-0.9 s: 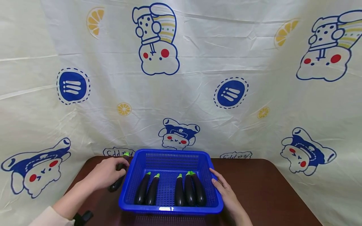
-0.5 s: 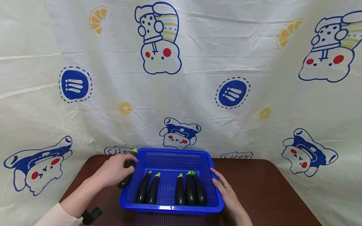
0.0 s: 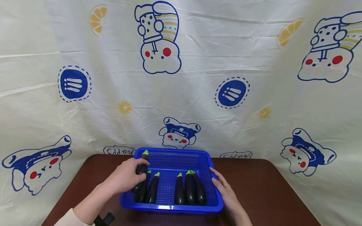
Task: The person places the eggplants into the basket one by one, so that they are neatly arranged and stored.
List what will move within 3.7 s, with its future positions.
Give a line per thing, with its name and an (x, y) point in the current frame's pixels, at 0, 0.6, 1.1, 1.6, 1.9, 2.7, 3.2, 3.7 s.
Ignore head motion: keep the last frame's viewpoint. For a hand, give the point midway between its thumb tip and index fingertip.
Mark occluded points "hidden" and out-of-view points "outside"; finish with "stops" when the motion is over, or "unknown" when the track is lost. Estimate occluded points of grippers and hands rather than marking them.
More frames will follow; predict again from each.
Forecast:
dark purple eggplant with green stem: (140, 173) (155, 174) (165, 180) (168, 184) (169, 185) (168, 188) stops
left hand: (155, 169) (168, 176) (178, 183) (180, 188) (181, 188) (181, 190) (181, 190) (179, 188)

